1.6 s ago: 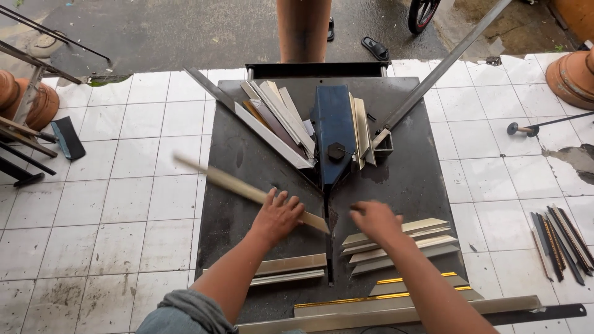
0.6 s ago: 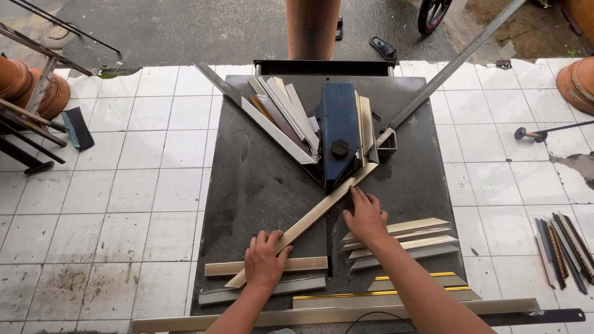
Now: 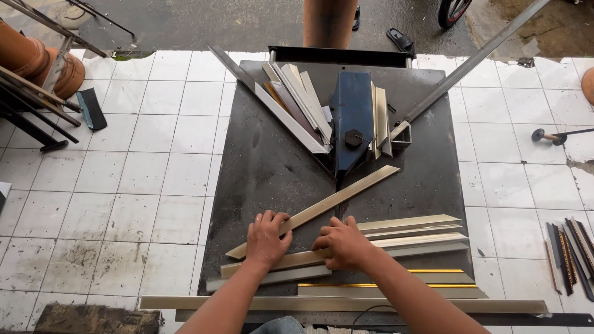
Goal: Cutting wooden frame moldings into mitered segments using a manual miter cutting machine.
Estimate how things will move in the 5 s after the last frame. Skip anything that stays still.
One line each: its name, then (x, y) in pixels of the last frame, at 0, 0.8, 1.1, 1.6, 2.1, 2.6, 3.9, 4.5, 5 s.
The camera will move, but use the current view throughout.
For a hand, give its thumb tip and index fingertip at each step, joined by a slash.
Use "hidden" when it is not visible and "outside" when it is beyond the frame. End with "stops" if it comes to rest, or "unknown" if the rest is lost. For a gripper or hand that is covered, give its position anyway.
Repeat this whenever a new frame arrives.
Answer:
beige molding strip, trimmed to a mitered segment: (314, 212) (320, 208) (322, 207) (320, 209) (319, 211) (319, 209) (319, 185) (298, 217) (273, 220)
short beige mitered segment: hidden hidden hidden hidden hidden hidden hidden (364, 166) (381, 189)
tan molding strip: (278, 263) (296, 256) stops
black sliding miter cutter table: (336, 184) (336, 184) (336, 184) (336, 184) (336, 184) (336, 184) (340, 159) (339, 175) (338, 179)
left hand: (288, 233)/(287, 219) (312, 224)/(302, 221) (313, 223)/(307, 211) (314, 222)/(311, 209) (315, 222)/(314, 216) (315, 222)/(311, 219) (315, 196)/(312, 195) (315, 211)/(312, 210) (291, 222)/(296, 211)
right hand: (326, 261)/(317, 250) (361, 191)/(369, 170) (360, 192)/(368, 170) (365, 191)/(370, 170) (365, 198)/(366, 173) (370, 198)/(366, 174) (379, 175)/(362, 155) (380, 190)/(364, 168) (392, 204)/(382, 195)

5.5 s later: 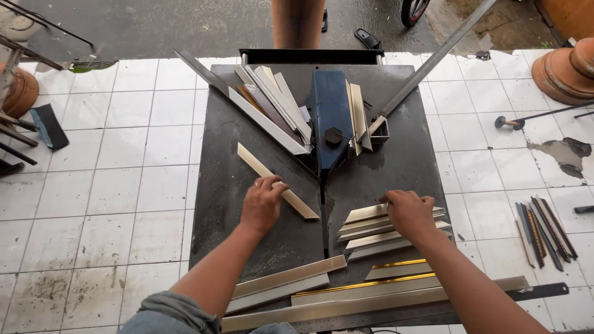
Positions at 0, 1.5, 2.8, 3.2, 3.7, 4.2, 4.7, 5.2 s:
beige molding strip, trimmed to a mitered segment: (277, 182) (293, 161) (295, 163) (295, 163) (295, 164) (296, 164) (296, 158) (298, 135)
black sliding miter cutter table: (322, 184) (322, 184) (322, 184) (322, 184) (322, 184) (322, 184) (322, 176) (322, 152)
left hand: (279, 195)/(286, 188) (297, 205)/(299, 172) (298, 207)/(299, 174) (298, 207)/(300, 174) (297, 207)/(300, 174) (297, 207)/(301, 174) (291, 198)/(301, 170) (296, 177)/(302, 149)
right hand: (392, 203)/(383, 201) (377, 192)/(365, 175) (377, 197)/(365, 176) (378, 197)/(365, 176) (378, 197)/(365, 176) (379, 197)/(365, 176) (378, 192)/(364, 170) (374, 171)/(362, 150)

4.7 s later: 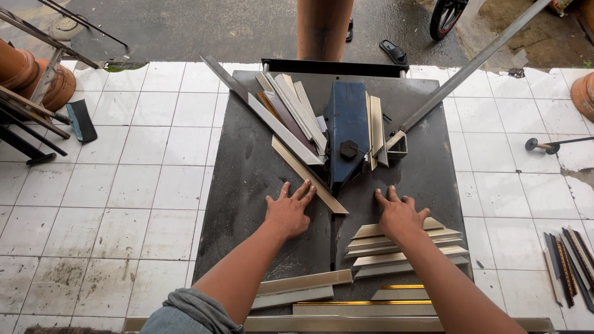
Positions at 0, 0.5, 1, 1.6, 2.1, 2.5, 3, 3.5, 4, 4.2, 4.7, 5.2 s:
beige molding strip, trimmed to a mitered segment: (308, 176) (311, 154) (303, 181) (304, 182) (284, 231) (337, 232) (342, 206) (346, 198) stops
small triangular molding offcut: hidden (343, 184) (343, 184) (380, 227) (390, 226) (395, 210) (394, 208) (394, 208) (394, 208) (394, 208) (394, 208) hidden
black sliding miter cutter table: (334, 195) (336, 170) (334, 201) stops
left hand: (300, 217)/(313, 189) (307, 195)/(315, 167) (305, 225)/(313, 196) (301, 217)/(309, 190) (309, 231)/(304, 220) (335, 249)/(331, 232) (313, 223)/(307, 202) (292, 219)/(290, 196) stops
right hand: (392, 217)/(379, 192) (389, 195)/(378, 171) (356, 219)/(365, 207) (381, 237)/(390, 241) (385, 233)/(396, 240) (374, 209)/(371, 212) (359, 223)/(365, 202) (356, 215)/(358, 191) (363, 208)/(365, 183) (360, 211)/(363, 185) (359, 213)/(358, 189) (370, 220)/(358, 191)

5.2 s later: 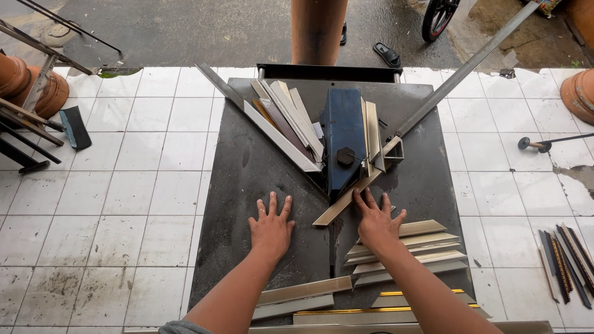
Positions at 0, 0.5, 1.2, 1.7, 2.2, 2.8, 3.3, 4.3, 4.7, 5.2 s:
beige molding strip, trimmed to a mitered segment: (347, 198) (352, 167) (357, 188) (356, 189) (356, 189) (356, 189) (356, 189) (358, 188) (381, 224) (394, 224)
small triangular molding offcut: hidden hidden hidden (397, 214) (418, 243) (534, 234) (436, 174) hidden hidden hidden
small triangular molding offcut: hidden (323, 189) (323, 189) (311, 225) (403, 244) (523, 240) (430, 177) hidden hidden hidden
black sliding miter cutter table: (332, 203) (332, 172) (331, 199) stops
left hand: (292, 221)/(288, 198) (293, 191)/(290, 169) (303, 221)/(295, 198) (314, 237)/(305, 238) (417, 266)/(410, 254) (518, 229)/(510, 247) (466, 219)/(465, 225) (350, 248)/(371, 262) (328, 260)/(349, 276) (316, 258)/(328, 271)
right hand: (369, 221)/(357, 193) (368, 191)/(355, 165) (376, 214)/(361, 189) (395, 214)/(395, 206) (416, 232)/(411, 237) (534, 222)/(529, 222) (440, 175)/(436, 173) (378, 198)/(368, 179) (403, 223)/(390, 215) (408, 246)/(394, 234)

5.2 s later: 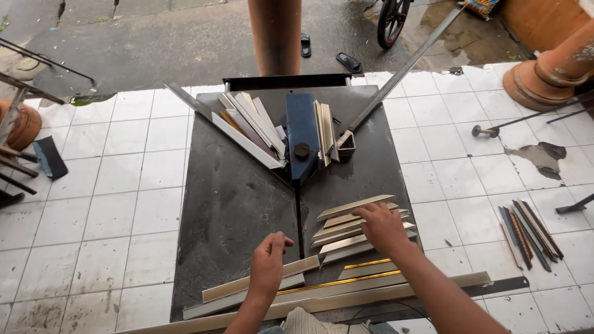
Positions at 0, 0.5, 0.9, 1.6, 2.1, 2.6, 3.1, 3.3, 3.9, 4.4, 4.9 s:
long beige molding strip: (311, 304) (311, 304) (311, 304) (310, 304) (311, 306) (311, 304) (293, 285) (231, 249) (223, 170) (211, 146) (210, 129)
tan molding strip: (262, 279) (261, 278) (257, 272) (265, 266) stops
left hand: (280, 235)/(293, 245) (283, 266)/(282, 268) (267, 283)/(269, 263) (302, 284)/(298, 283) (302, 310)/(307, 307) (305, 316)/(310, 305) (282, 300)/(281, 292) (228, 259)/(229, 251) (279, 224)/(265, 218) (275, 196)/(255, 180) (273, 196)/(263, 171)
right hand: (364, 222)/(352, 214) (365, 249)/(362, 250) (348, 257)/(346, 257) (339, 302)/(332, 285) (342, 314)/(335, 300) (342, 312)/(336, 300) (350, 303)/(357, 290) (372, 285)/(386, 279) (287, 246)/(292, 234) (306, 210)/(308, 206) (330, 209)/(332, 211)

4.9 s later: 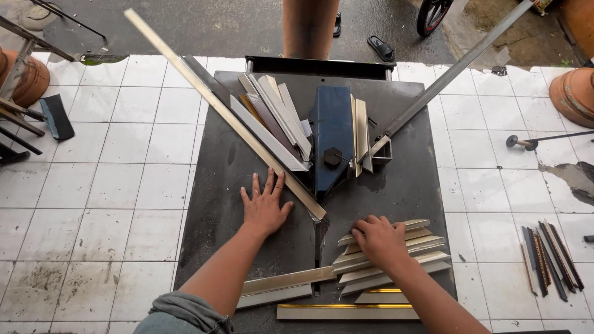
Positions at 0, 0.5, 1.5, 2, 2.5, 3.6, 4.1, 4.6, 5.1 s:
beige molding strip, trimmed to a mitered segment: (385, 231) (377, 228) (414, 225) stops
long beige molding strip: (226, 115) (228, 114) (232, 106) (235, 100) (225, 123) (158, 257) (235, 261) (248, 276) (250, 281)
small molding end offcut: hidden hidden hidden (326, 202) (322, 230) hidden hidden hidden hidden
black sliding miter cutter table: (319, 202) (319, 202) (321, 189) (321, 178) (319, 203) stops
left hand: (291, 204)/(282, 174) (292, 206)/(284, 173) (284, 194)/(288, 162) (287, 187)/(290, 155) (284, 210)/(281, 189) (308, 240)/(300, 220) (293, 237)/(292, 226) (288, 246)/(291, 230) (288, 250)/(292, 236)
right hand: (356, 230)/(356, 230) (363, 225)/(365, 222) (373, 212)/(363, 196) (374, 204)/(363, 188) (321, 238)/(328, 227) (351, 225)/(349, 211) (343, 223)/(348, 205) (342, 214)/(346, 191) (340, 213)/(345, 190)

